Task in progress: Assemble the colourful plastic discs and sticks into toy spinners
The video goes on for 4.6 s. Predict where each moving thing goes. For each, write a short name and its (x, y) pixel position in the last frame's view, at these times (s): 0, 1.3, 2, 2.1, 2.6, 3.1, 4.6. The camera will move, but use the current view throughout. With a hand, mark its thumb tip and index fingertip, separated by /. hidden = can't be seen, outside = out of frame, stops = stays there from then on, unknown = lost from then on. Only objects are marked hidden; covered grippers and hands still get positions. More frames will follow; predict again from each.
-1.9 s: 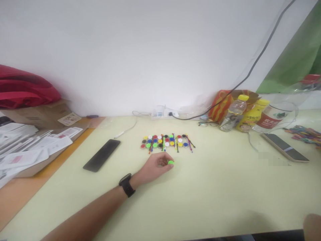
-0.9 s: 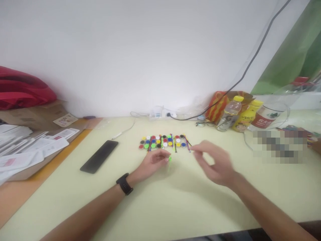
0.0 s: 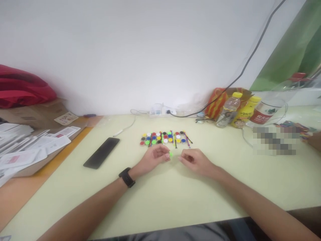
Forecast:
green disc-and-stick spinner: (171, 155) (164, 147) (169, 152) (169, 153) (170, 156) (170, 155) (199, 156)
left hand: (170, 156)/(169, 153) (166, 148)/(167, 149) (167, 150)/(169, 149) (168, 152)/(170, 150) (169, 154)/(171, 154) (169, 155)/(170, 153) (175, 171)/(180, 168)
right hand: (180, 159)/(188, 163) (183, 163)/(187, 166) (183, 162)/(183, 163) (182, 162)/(178, 154) (180, 158)/(195, 165) (181, 161)/(192, 166) (192, 150)/(192, 152)

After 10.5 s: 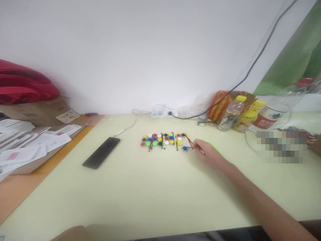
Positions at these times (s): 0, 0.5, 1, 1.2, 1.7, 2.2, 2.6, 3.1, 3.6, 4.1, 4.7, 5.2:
blue plastic disc: (185, 148) (179, 154) (173, 161) stops
blue plastic stick: (192, 148) (187, 143) (180, 153) (176, 158) (171, 159) (171, 159) (172, 160) (174, 160) stops
right hand: (197, 149)/(195, 150) (193, 145)/(190, 144) (184, 154)/(183, 155) (182, 156)/(181, 160) (180, 162)/(178, 160) (179, 162)/(180, 163) (179, 163)/(179, 165) (180, 160)/(180, 161) (180, 161)/(178, 162) (181, 160)/(179, 162) (182, 162)/(181, 166) (182, 162)/(179, 164)

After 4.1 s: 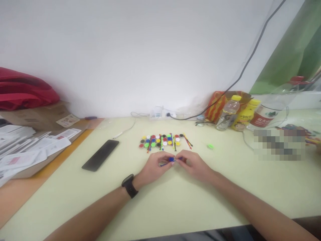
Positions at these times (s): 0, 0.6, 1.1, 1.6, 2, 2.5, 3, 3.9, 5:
left hand: (175, 164)/(177, 159) (173, 162)/(177, 160) (174, 163)/(175, 163) (173, 159)/(172, 155) (173, 159)/(172, 156) (173, 158)/(171, 156) (174, 162)/(172, 159) (173, 157)/(172, 155) (175, 162)/(174, 159)
right hand: (178, 161)/(176, 162) (179, 162)/(178, 166) (178, 162)/(176, 164) (182, 154)/(179, 151) (180, 158)/(187, 135) (180, 155)/(179, 150) (176, 160)/(180, 157) (181, 154)/(180, 152) (179, 157)/(184, 160)

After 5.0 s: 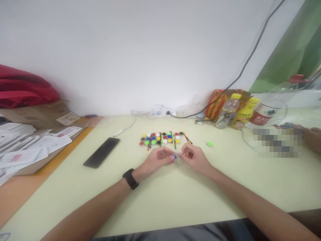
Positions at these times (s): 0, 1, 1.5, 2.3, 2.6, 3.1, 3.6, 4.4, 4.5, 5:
blue plastic disc: (175, 157) (174, 155) (188, 151) hidden hidden (206, 146) stops
blue plastic stick: (176, 157) (176, 157) (188, 156) (208, 148) stops
left hand: (175, 158)/(174, 155) (175, 156)/(175, 156) (176, 157)/(176, 155) (176, 158)/(175, 160) stops
right hand: (179, 154)/(184, 156) (177, 159)/(175, 158) (189, 157)/(182, 149) (192, 148)/(188, 143) (189, 151)/(186, 145) (188, 152)/(187, 145) (187, 149)/(187, 139) (188, 143)/(188, 134) (190, 141)/(189, 133) (189, 141)/(186, 140)

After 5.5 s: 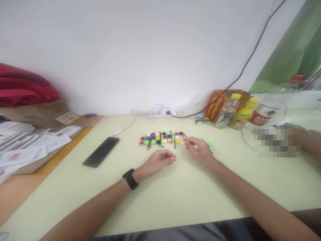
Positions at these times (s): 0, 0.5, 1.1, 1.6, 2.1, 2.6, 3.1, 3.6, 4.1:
yellow plastic disc: (178, 141) (178, 141) (172, 159) (170, 160) (171, 159) (172, 158) (171, 156) (172, 158) (174, 157)
yellow plastic stick: (190, 141) (190, 141) (183, 153) (178, 157) (171, 156) (171, 159) (171, 157) (173, 158) (175, 156)
right hand: (187, 142)/(183, 141) (190, 140)/(187, 142) (182, 154)/(183, 161) (183, 147)/(181, 153) (178, 153)/(179, 155) (176, 157)/(177, 158) (176, 159)/(179, 160) (177, 158)/(180, 159) (179, 152)/(178, 150)

